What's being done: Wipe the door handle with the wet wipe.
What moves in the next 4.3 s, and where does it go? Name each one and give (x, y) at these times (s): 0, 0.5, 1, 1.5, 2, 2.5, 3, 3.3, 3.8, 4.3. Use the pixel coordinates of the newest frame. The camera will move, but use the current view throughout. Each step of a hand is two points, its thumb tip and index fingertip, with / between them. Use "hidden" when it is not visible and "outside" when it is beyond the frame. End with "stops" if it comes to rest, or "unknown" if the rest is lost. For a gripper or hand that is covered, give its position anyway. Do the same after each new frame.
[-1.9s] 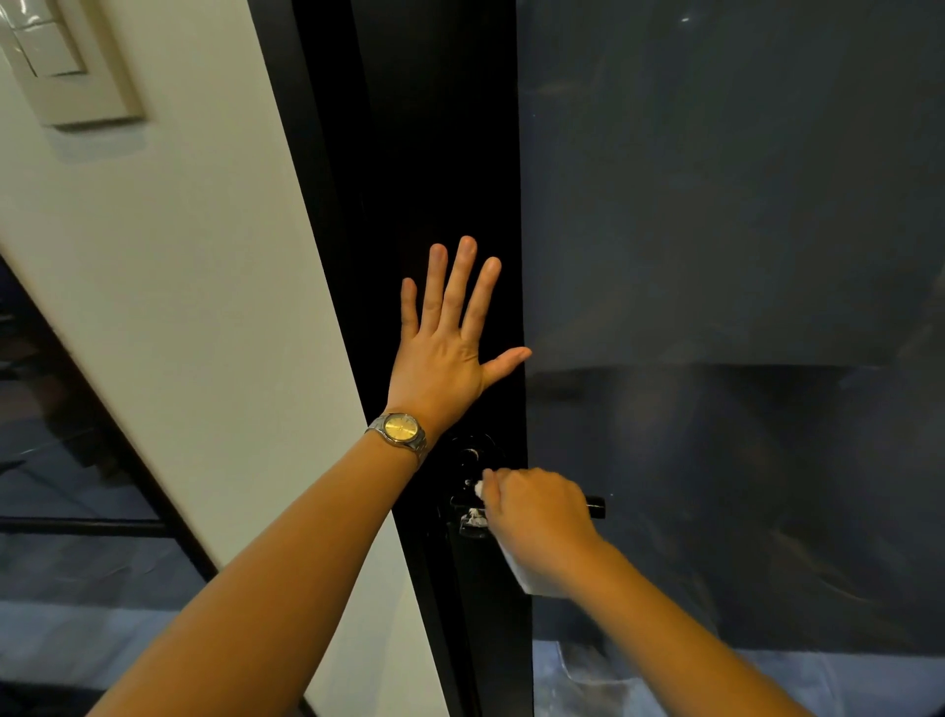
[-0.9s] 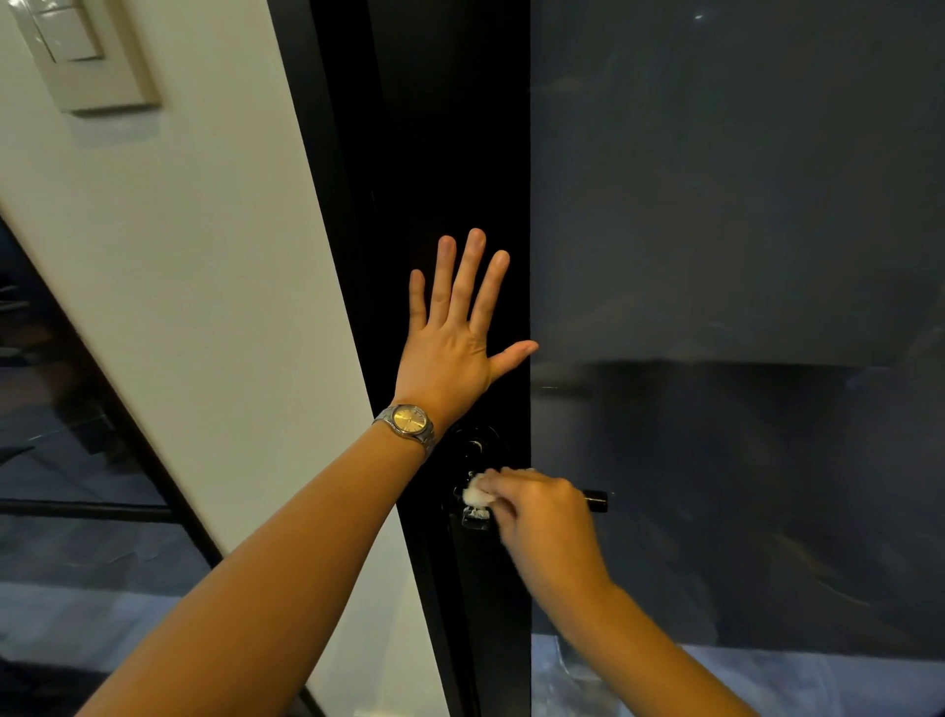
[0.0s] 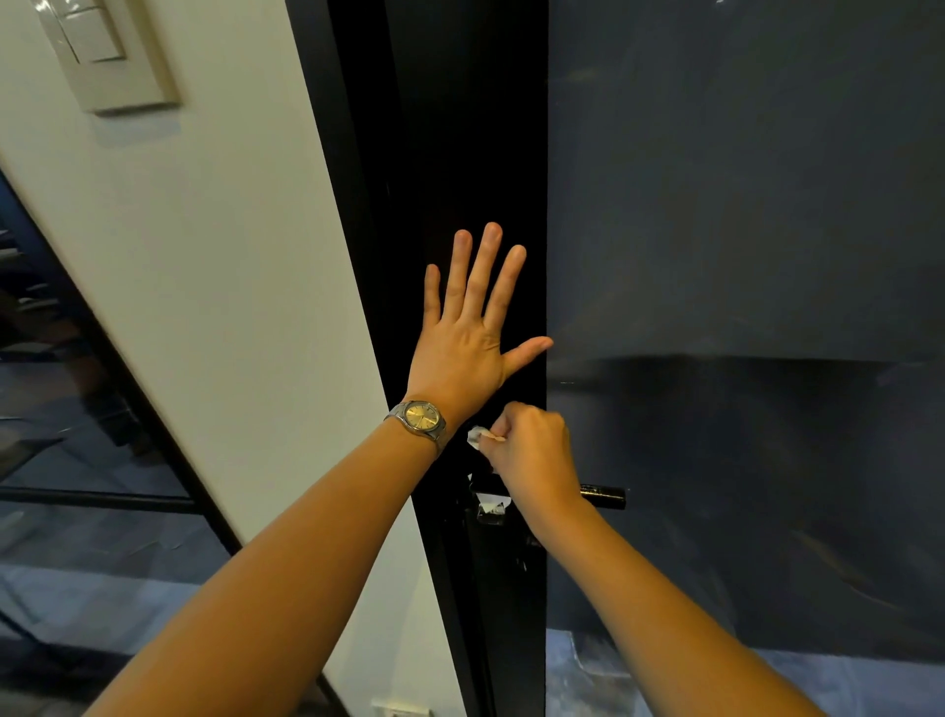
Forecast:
white wet wipe: (481, 441) (480, 439) (500, 505) (499, 506) (497, 503) (495, 456) (492, 453) (507, 512) (634, 495) (483, 411)
left hand: (551, 330)/(512, 241) (547, 329)/(510, 237) (547, 335)/(511, 245) (549, 332)/(515, 238) (551, 331)/(513, 240) (548, 332)/(512, 240) (548, 332)/(511, 243) (546, 331)/(514, 242) (535, 391)/(544, 377) (469, 397)/(461, 398)
right hand: (486, 427)/(499, 434) (483, 429)/(493, 435) (503, 443)/(512, 453) (509, 442)/(514, 453) (502, 437)/(512, 451) (495, 439)/(499, 456) (497, 435)/(487, 430) (501, 465)/(490, 466) (627, 448)/(616, 456) (560, 468)/(556, 456)

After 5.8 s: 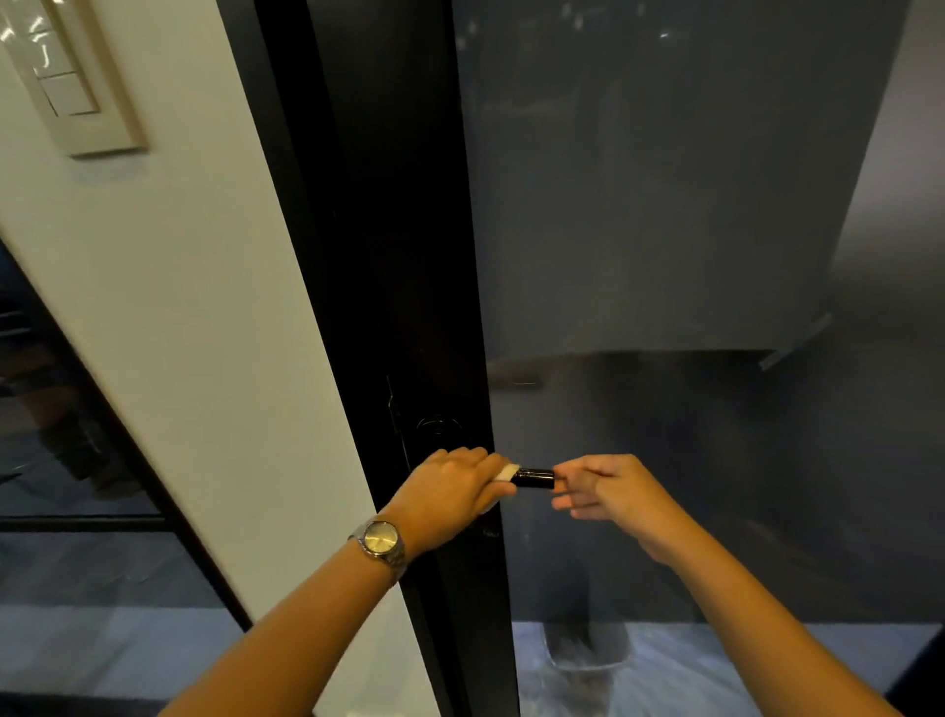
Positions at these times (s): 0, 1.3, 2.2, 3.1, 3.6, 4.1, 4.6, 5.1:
white wet wipe: (506, 473) (481, 480) (431, 422) (419, 447) (424, 434) (423, 446) (422, 449) (452, 420)
black lever door handle: (529, 478) (507, 478) (484, 477) stops
left hand: (516, 473)/(510, 458) (463, 483)/(470, 462) (418, 424)/(415, 426) (405, 423)/(400, 427) (413, 409)/(410, 417) (410, 421)/(408, 425) (411, 424)/(409, 428) (439, 421)/(445, 407)
right hand: (566, 468)/(549, 474) (495, 485)/(492, 442) (464, 476)/(483, 474) (466, 469)/(480, 468) stops

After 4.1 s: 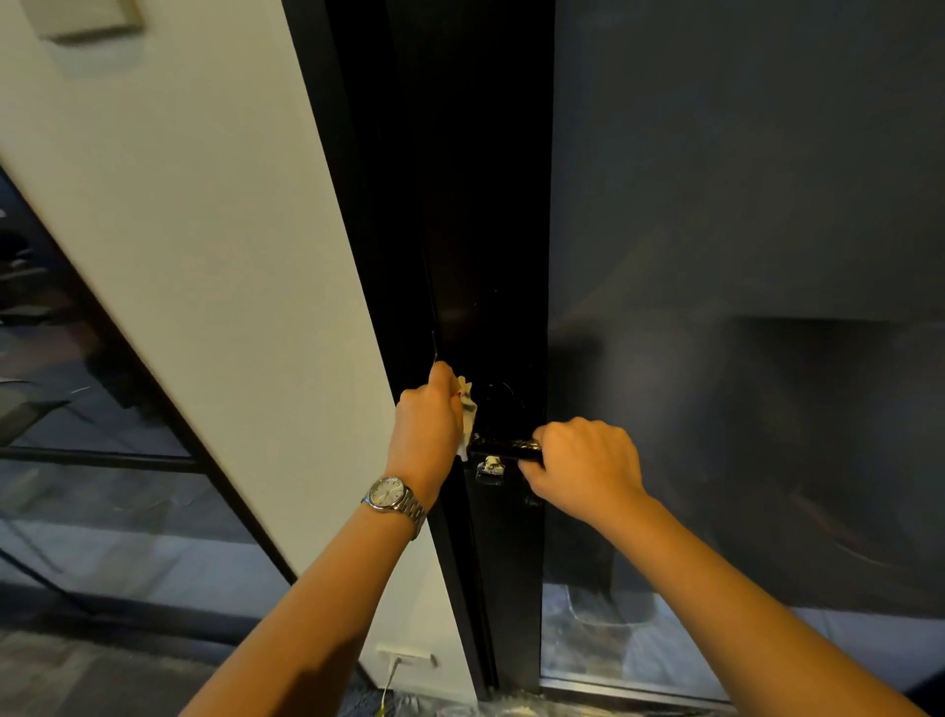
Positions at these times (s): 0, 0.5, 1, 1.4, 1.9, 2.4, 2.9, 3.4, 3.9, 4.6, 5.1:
white wet wipe: (467, 412) (466, 416) (502, 386) (516, 413) (512, 400) (504, 395) (516, 411) (514, 417) (512, 423) hidden hidden
left hand: (453, 385)/(450, 388) (454, 388)/(451, 391) (487, 387)/(494, 370) (517, 393)/(532, 377) (510, 368)/(518, 337) (520, 382)/(521, 365) (515, 405)/(536, 388) (529, 422)/(524, 414) (518, 409)/(539, 396) (527, 426)/(534, 417) (531, 437)/(549, 422)
right hand: (514, 441)/(528, 438) (516, 441)/(532, 441) (517, 442)/(535, 442) (515, 445)/(532, 441) (518, 446)/(537, 445) (521, 448)/(538, 449) (519, 445)/(535, 443) (504, 467)/(533, 492) (506, 465)/(538, 493) (507, 465)/(534, 489) (508, 461)/(525, 480)

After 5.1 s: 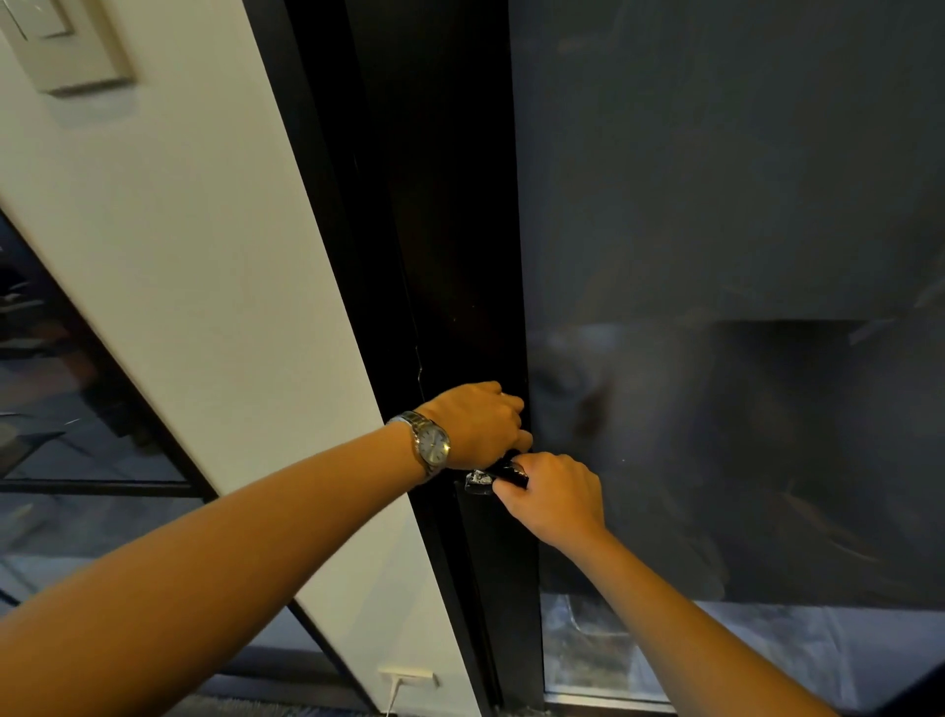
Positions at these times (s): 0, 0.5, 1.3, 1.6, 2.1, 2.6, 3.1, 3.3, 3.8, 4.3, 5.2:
white wet wipe: hidden hidden (508, 418) (482, 396) (494, 435) (474, 399) (494, 403) (506, 405) (487, 397) (498, 432) (470, 397)
left hand: (515, 444)/(533, 429) (523, 431)/(520, 421) (488, 415)/(514, 403) (469, 412)/(473, 388) (459, 435)/(469, 423) (464, 411)/(462, 382) (478, 417)/(493, 376) (512, 426)/(520, 398) (468, 404)/(470, 384) (464, 417)/(476, 412) (466, 397)/(456, 382)
right hand: (494, 469)/(511, 486) (491, 473)/(515, 492) (493, 473)/(523, 498) (492, 473)/(523, 498) (490, 474)/(518, 499) (495, 470)/(517, 495) (507, 456)/(523, 458) (506, 453)/(525, 458) (491, 473)/(520, 499) stops

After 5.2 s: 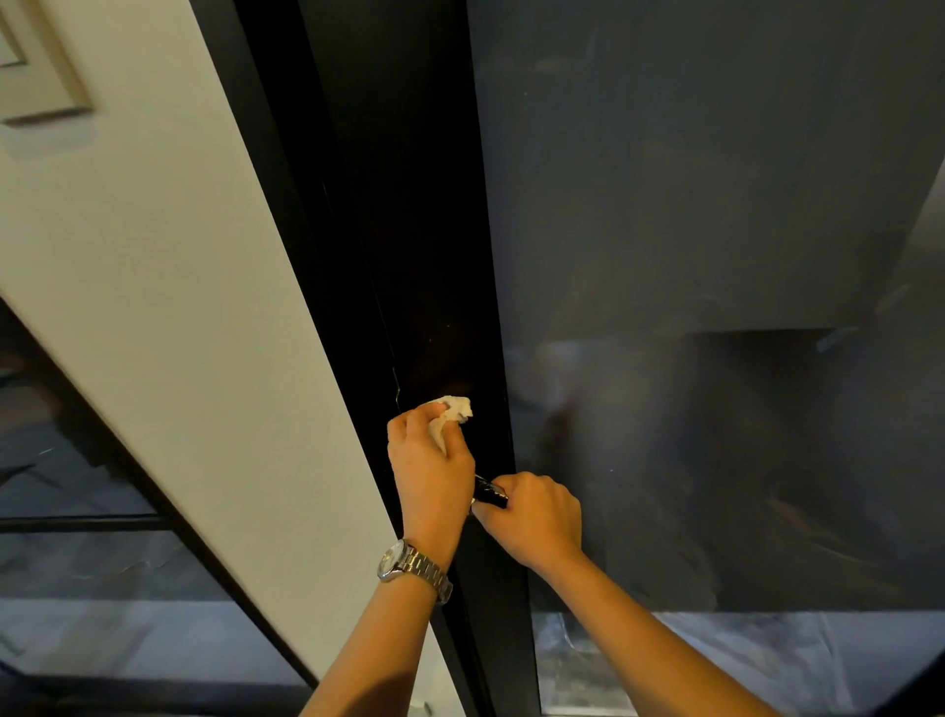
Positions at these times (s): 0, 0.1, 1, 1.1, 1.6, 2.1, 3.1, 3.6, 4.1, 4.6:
white wet wipe: (449, 417) (435, 425) (442, 431) (431, 431) (445, 507) (464, 500) (470, 470) (471, 470) (467, 468) (467, 493)
left hand: (445, 418)/(435, 402) (440, 421)/(422, 413) (440, 431)/(429, 414) (422, 436)/(422, 422) (426, 497)/(428, 480) (454, 508)/(460, 472) (478, 513)/(485, 466) (479, 532)/(481, 497) (484, 524)/(487, 497) (460, 504)/(461, 476)
right hand: (471, 493)/(498, 521) (472, 493)/(499, 521) (474, 493)/(499, 520) (480, 490)/(498, 504) (475, 492)/(504, 519) (470, 491)/(499, 517) (473, 491)/(501, 519) (472, 490)/(499, 518) (473, 491)/(499, 520) (483, 480)/(498, 496)

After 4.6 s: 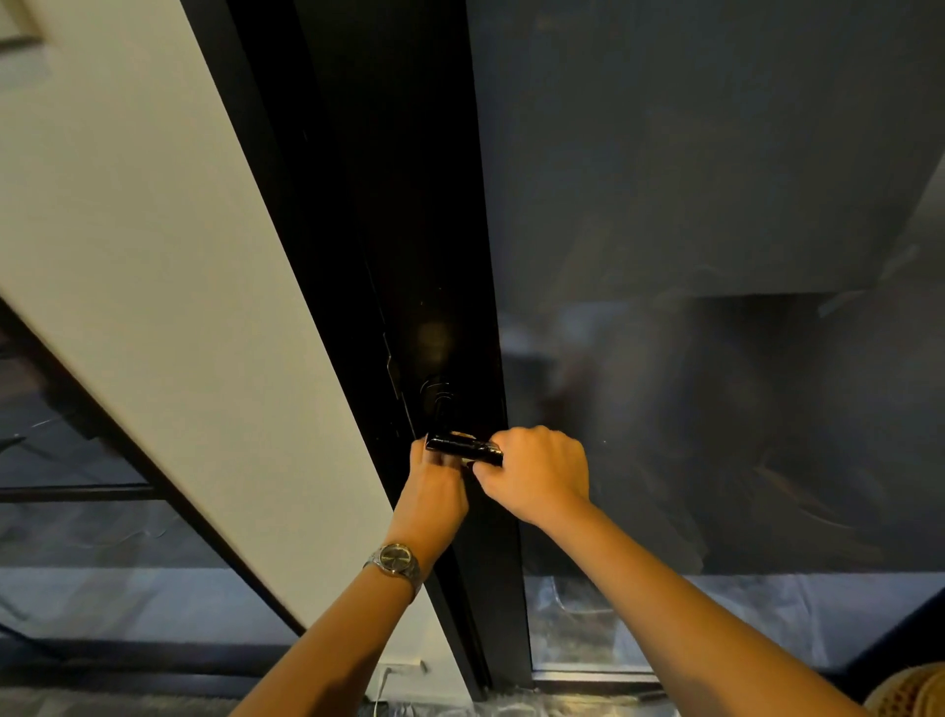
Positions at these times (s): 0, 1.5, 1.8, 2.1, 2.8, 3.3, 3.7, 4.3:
white wet wipe: (461, 461) hidden hidden hidden (454, 465) (460, 493) (448, 478) hidden
left hand: (453, 471)/(454, 444) (483, 478)/(488, 462) (477, 501)/(488, 473) (478, 472)/(478, 457) (463, 458)/(435, 443) (449, 483)/(462, 477) (440, 485)/(436, 457) (468, 514)/(469, 484)
right hand: (476, 447)/(491, 463) (479, 441)/(494, 446) (481, 439)/(494, 446) (481, 439)/(493, 444) (476, 441)/(492, 444) (479, 452)/(493, 462) (467, 460)/(495, 486) (467, 457)/(494, 486)

